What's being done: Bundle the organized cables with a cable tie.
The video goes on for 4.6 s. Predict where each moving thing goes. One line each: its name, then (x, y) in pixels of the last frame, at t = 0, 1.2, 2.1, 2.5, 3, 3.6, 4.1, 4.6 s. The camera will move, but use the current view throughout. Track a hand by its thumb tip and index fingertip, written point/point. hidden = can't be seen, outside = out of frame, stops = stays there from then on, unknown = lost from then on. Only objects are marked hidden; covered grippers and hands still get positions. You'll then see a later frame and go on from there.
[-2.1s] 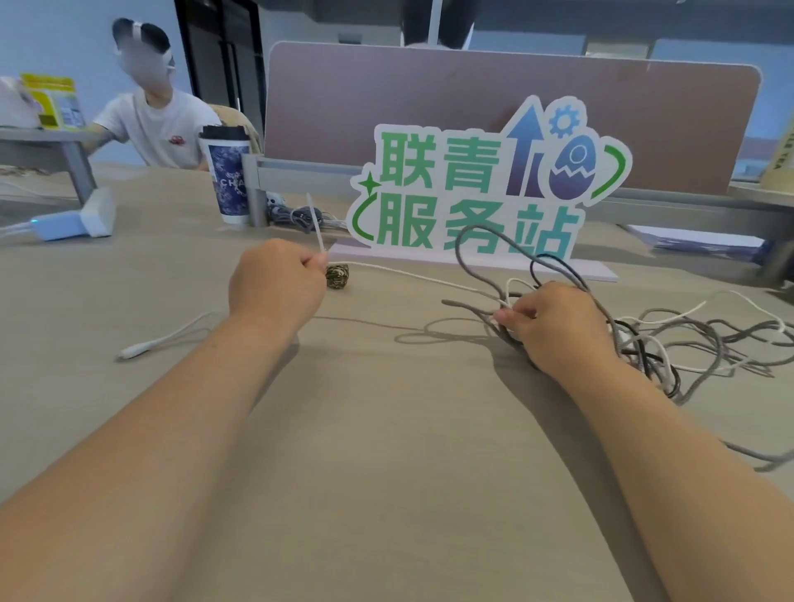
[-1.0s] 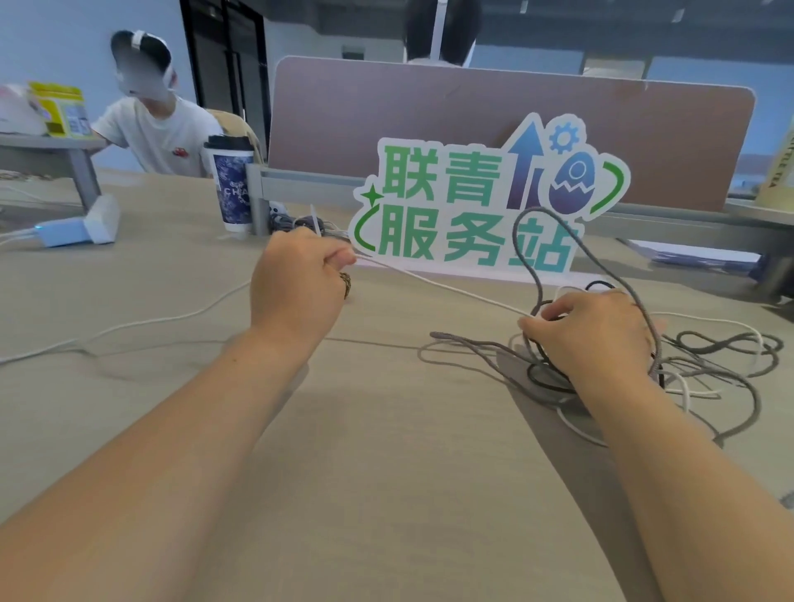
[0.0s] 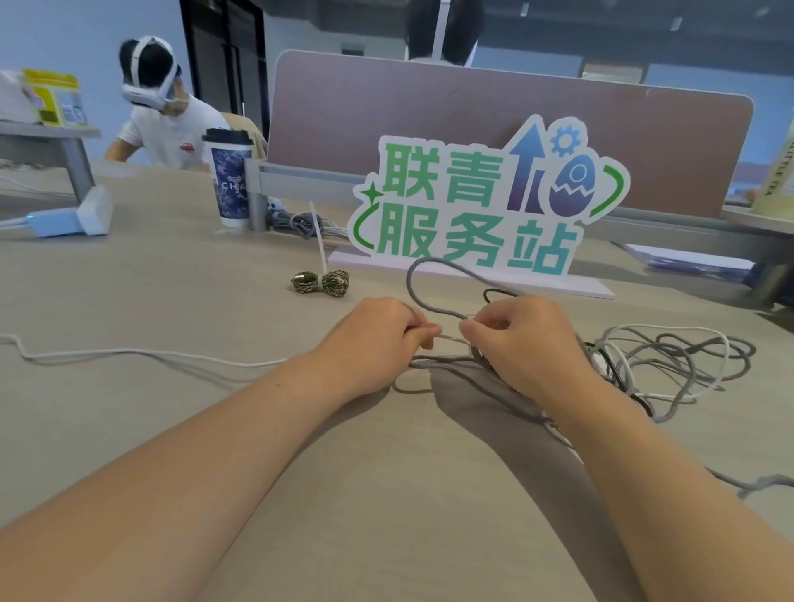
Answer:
white charging cable: (447, 338) (464, 344) (471, 324) (458, 331) (432, 286) (412, 312) (418, 272) (421, 246)
tangle of gray and black cables: (608, 360) (626, 373) (615, 382) (607, 383) (602, 376) (557, 391) (557, 386) (560, 351)
left hand: (439, 318)/(433, 342) (463, 346)/(452, 334) (468, 326)/(468, 308) (453, 331)/(465, 312) (371, 268)/(385, 291) (359, 282)/(365, 310) (354, 237)/(373, 259) (353, 223)/(370, 241)
right hand: (464, 315)/(461, 335) (501, 329)/(494, 340) (482, 325)/(492, 339) (468, 334)/(470, 342) (505, 307)/(510, 307) (518, 333)/(482, 320) (548, 317)/(504, 317) (581, 270)/(589, 281)

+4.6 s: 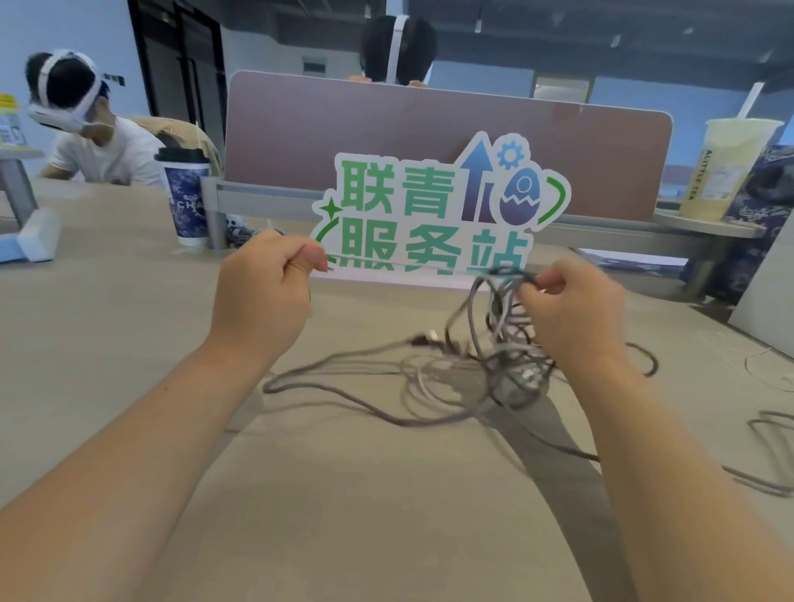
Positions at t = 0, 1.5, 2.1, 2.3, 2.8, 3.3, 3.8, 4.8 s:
white charging cable: (372, 262) (364, 311) (354, 288) (342, 285) (374, 319) (397, 326) (409, 305) (414, 320)
tangle of gray and black cables: (509, 354) (490, 355) (469, 340) (468, 339) (467, 347) (511, 353) (511, 353) (424, 342)
left hand: (304, 243)/(322, 259) (330, 307)/(342, 327) (297, 263)/(318, 281) (278, 264)/(299, 280) (298, 305)/(313, 306) (371, 319)/(367, 326) (377, 309)/(380, 329) (362, 294)/(365, 317)
right hand: (523, 278)/(530, 287) (593, 319)/(602, 297) (442, 347)/(459, 337) (489, 329)/(488, 333) (545, 330)/(544, 295) (407, 343)/(411, 343) (416, 307)/(414, 326) (464, 277)/(472, 308)

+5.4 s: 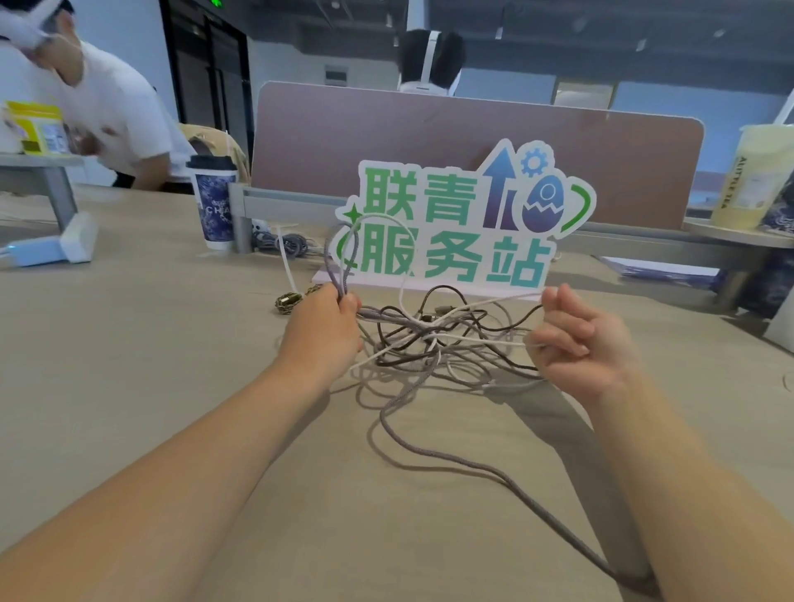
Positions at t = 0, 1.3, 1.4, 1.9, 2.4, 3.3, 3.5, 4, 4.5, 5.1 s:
white charging cable: (447, 333) (434, 369) (432, 368) (436, 359) (424, 371) (433, 360) (445, 378) (416, 363) (388, 316) (352, 270)
tangle of gray and black cables: (440, 345) (450, 363) (450, 362) (451, 365) (445, 369) (452, 382) (457, 392) (460, 375) (544, 388) (544, 388)
left hand: (348, 287)/(359, 305) (368, 307)/(374, 327) (371, 306)/(376, 329) (364, 304)/(370, 324) (367, 302)/(375, 322) (388, 297)/(401, 313) (401, 304)/(418, 316) (361, 293)/(367, 307) (344, 229)/(390, 255) (287, 183)/(292, 199)
right hand: (558, 284)/(549, 288) (584, 336)/(586, 316) (522, 304)/(518, 286) (547, 293)/(531, 309) (484, 325)/(463, 299) (430, 341)/(407, 312) (422, 364)/(392, 347) (614, 263)/(586, 258) (386, 320)/(384, 325) (408, 328)/(431, 360)

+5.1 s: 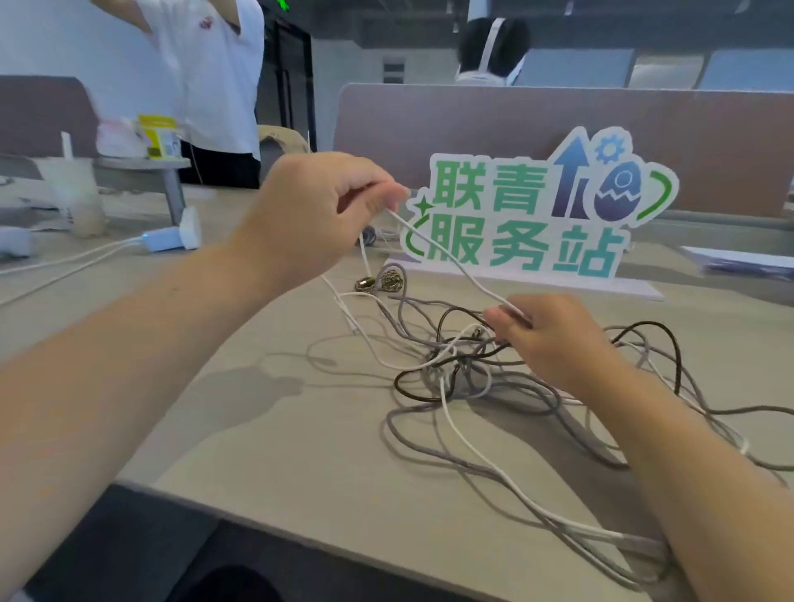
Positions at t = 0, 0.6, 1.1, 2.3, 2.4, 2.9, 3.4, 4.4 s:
white charging cable: (440, 252) (417, 313) (383, 351) (460, 270) (469, 274) (476, 310) (498, 290) (521, 286)
tangle of gray and black cables: (521, 385) (550, 376) (567, 393) (569, 359) (588, 354) (576, 353) (574, 371) (634, 340)
left hand: (400, 178)/(397, 191) (218, 259)/(209, 271) (504, 317)/(511, 338) (401, 242)/(412, 247) (401, 248)/(410, 253) (465, 312)/(467, 288) (461, 261)/(469, 287) (483, 275)/(490, 296)
right hand: (484, 307)/(504, 337) (571, 298)/(585, 281) (525, 312)/(517, 311) (582, 334)/(584, 339) (611, 324)/(604, 326) (537, 315)/(553, 319) (510, 350)/(516, 341) (612, 285)/(625, 283)

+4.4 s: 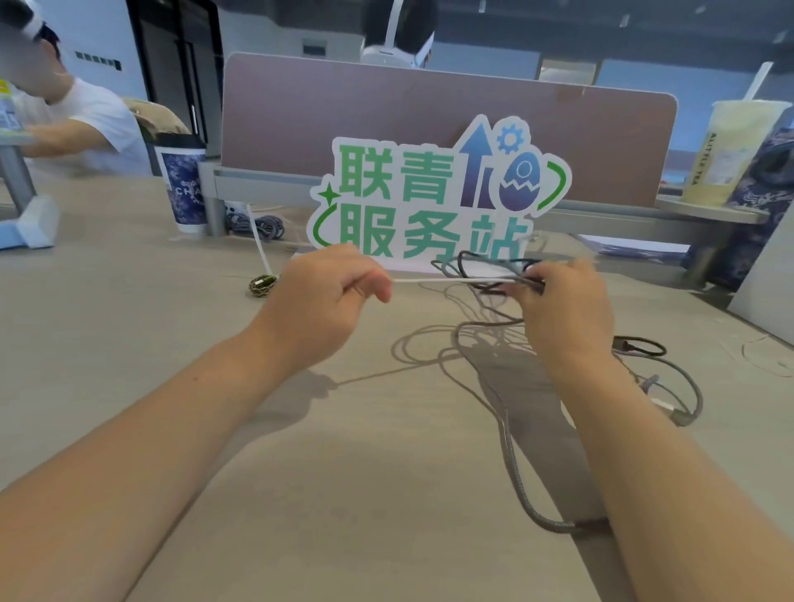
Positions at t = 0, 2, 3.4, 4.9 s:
white charging cable: (422, 281) (361, 304) (368, 331) (274, 327)
tangle of gray and black cables: (533, 329) (500, 344) (500, 344) (597, 351)
left hand: (375, 271)/(385, 293) (342, 263)/(356, 289) (363, 317)/(356, 334) (380, 315)/(394, 294)
right hand: (512, 275)/(524, 272) (474, 245)/(459, 185) (379, 347)/(380, 307) (414, 343)/(417, 320)

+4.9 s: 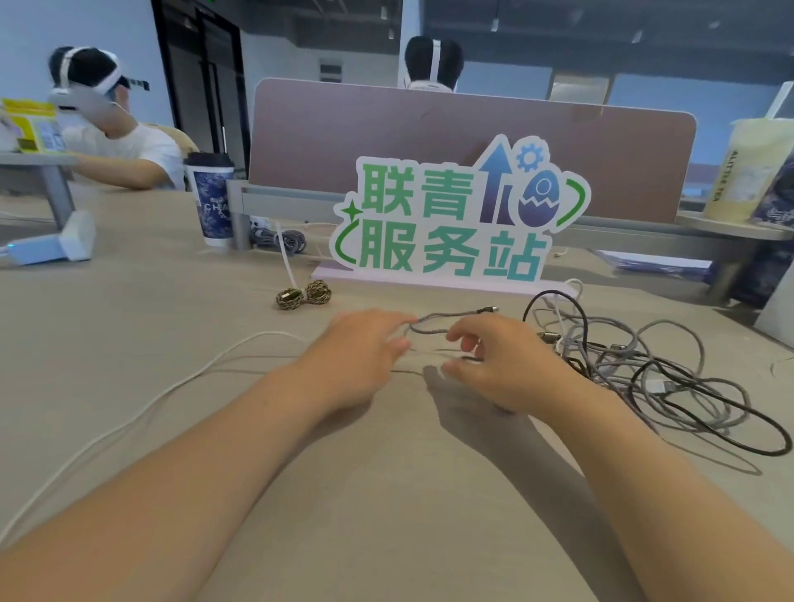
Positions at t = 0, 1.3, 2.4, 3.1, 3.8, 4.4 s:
white charging cable: (304, 340) (350, 335) (283, 241) (481, 423) (503, 409) (496, 405)
tangle of gray and black cables: (627, 370) (630, 380) (651, 365) (649, 372) stops
left hand: (407, 330)/(419, 309) (452, 333)/(452, 333) (257, 252)/(283, 267) (437, 311)/(454, 316) (376, 278)/(394, 295) (434, 306)/(459, 309)
right hand: (440, 358)/(441, 336) (446, 344)/(446, 356) (514, 341)/(507, 349) (508, 289)/(490, 293) (481, 310)/(469, 327) (441, 320)/(443, 339)

